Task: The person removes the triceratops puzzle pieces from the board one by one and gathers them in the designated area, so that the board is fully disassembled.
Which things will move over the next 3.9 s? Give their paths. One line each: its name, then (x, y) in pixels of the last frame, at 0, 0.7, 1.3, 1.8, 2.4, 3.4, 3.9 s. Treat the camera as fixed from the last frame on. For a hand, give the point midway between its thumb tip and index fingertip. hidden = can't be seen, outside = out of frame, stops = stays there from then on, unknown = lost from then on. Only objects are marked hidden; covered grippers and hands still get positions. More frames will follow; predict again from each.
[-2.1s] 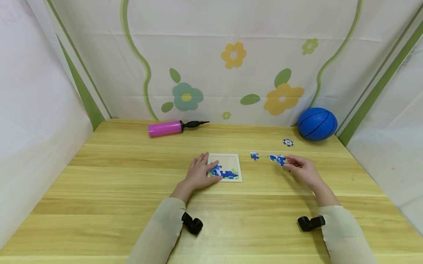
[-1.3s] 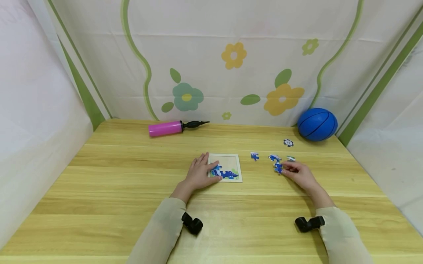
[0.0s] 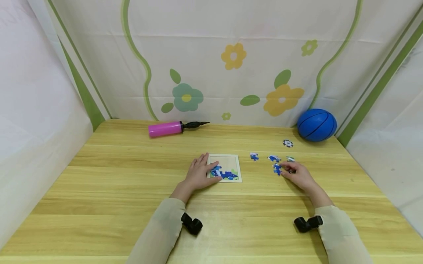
light blue edge puzzle piece: (217, 169) (217, 169) (217, 169) (217, 169) (216, 166) (221, 161) (249, 157)
right hand: (282, 169) (264, 157) (227, 160) (219, 168) (217, 168) (223, 163) (251, 159)

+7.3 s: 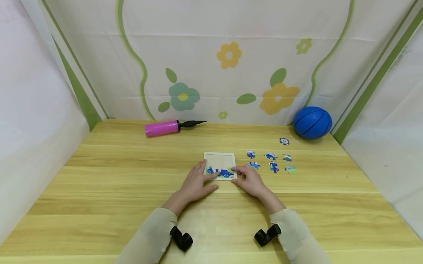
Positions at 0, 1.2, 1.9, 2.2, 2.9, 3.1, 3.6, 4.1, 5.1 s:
blue and green dinosaur tail puzzle piece: (230, 173) (230, 173) (229, 172) (233, 169) (274, 168) (287, 172) (298, 181) (297, 184) (296, 185)
right hand: (232, 176) (232, 175) (232, 174) (235, 171) (277, 171) (290, 174) (304, 182) (302, 184) (283, 170)

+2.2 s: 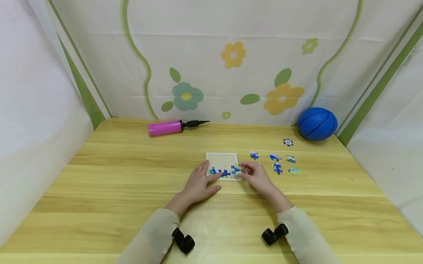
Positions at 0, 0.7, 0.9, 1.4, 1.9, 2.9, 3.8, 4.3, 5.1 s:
blue and green dinosaur tail puzzle piece: (236, 169) (278, 170) (291, 174) (302, 183) (301, 186) stops
right hand: (238, 172) (281, 173) (294, 176) (308, 184) (306, 186) (287, 171) (230, 171) (225, 175) (225, 176)

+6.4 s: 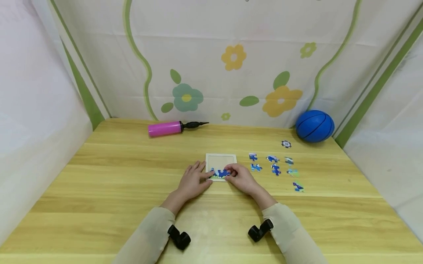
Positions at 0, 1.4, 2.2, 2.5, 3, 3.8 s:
blue dinosaur legs puzzle piece: (223, 173) (284, 176) (281, 183) stops
right hand: (225, 175) (290, 179) (285, 185) (284, 185) (284, 184) (261, 157)

